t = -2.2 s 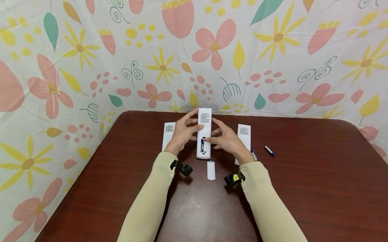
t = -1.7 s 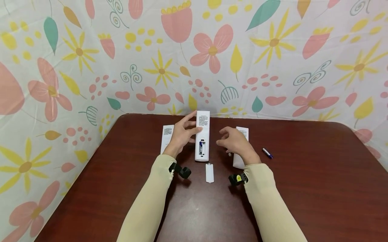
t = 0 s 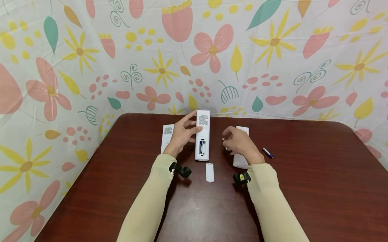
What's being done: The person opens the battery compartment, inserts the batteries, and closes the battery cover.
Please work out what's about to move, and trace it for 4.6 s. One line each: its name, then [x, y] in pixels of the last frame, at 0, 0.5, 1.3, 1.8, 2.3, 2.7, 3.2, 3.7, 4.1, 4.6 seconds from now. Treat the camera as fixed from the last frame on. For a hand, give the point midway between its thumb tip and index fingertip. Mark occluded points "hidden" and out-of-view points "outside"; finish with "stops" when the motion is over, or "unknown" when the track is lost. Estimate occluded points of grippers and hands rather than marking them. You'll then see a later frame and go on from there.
blue and silver battery: [225, 143] [225, 142] [212, 143] [208, 146] [205, 146] [205, 146] [204, 145] stops
right hand: [231, 140] [231, 138] [219, 139] [213, 142] [212, 144] [211, 147] [210, 152] [212, 142] [212, 135] [211, 135]

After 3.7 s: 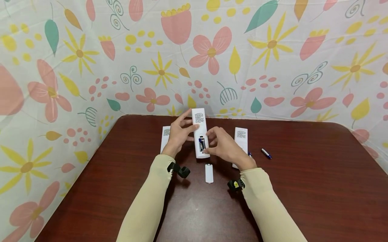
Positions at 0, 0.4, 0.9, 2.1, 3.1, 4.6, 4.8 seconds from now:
right hand: [211, 143] [211, 136] [210, 136] [210, 135] [215, 161] [216, 167] [216, 165]

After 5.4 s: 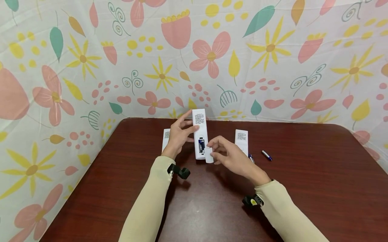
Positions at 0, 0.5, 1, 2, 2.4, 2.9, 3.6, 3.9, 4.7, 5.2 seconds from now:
white battery cover: [209, 155] [207, 144] [206, 143] [204, 147] [203, 147] [204, 148] [206, 149] stops
right hand: [215, 151] [214, 140] [214, 139] [211, 143] [210, 142] [215, 129] stops

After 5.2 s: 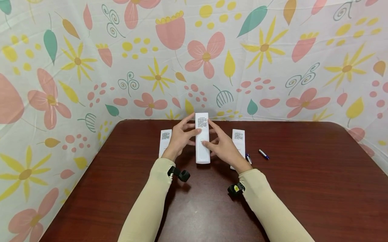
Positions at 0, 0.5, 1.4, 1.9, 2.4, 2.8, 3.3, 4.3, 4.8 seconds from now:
white remote control: [202, 138] [202, 141] [201, 146] [200, 147] stops
left hand: [204, 121] [205, 124] [204, 130] [203, 132] [203, 133] [203, 134] [203, 134] [203, 127] [212, 122]
right hand: [211, 130] [211, 135] [210, 140] [210, 141] [209, 142] [209, 142] [209, 143] [213, 139] [227, 134]

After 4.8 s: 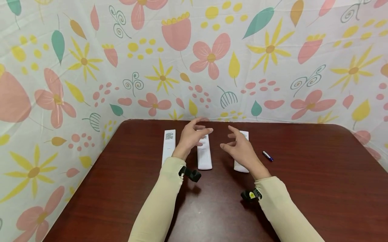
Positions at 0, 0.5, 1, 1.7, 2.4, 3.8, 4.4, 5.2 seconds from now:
white remote control: [242, 151] [242, 151] [242, 151] [242, 151] [242, 151] [240, 143] [237, 142] [237, 141]
left hand: [216, 123] [224, 123] [233, 127] [243, 131] [243, 135] [241, 126] [238, 125] [238, 124]
right hand: [231, 135] [244, 135] [254, 140] [254, 145] [250, 146] [248, 142] [243, 149] [244, 148]

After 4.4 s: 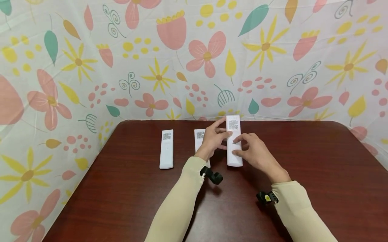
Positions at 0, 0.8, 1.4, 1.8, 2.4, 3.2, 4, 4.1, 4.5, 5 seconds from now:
white remote control: [234, 141] [234, 139] [235, 139] [235, 139] [233, 137] [233, 137] [231, 134] stops
white battery cover: [235, 153] [235, 152] [235, 151] [235, 151] [234, 149] [235, 149] [242, 142] [244, 142] [243, 153] [241, 161]
left hand: [235, 124] [235, 122] [236, 121] [236, 121] [234, 121] [235, 120] [231, 118] stops
right hand: [241, 147] [242, 146] [243, 146] [242, 146] [242, 145] [244, 144] [251, 136] [252, 136] [250, 147] [249, 157]

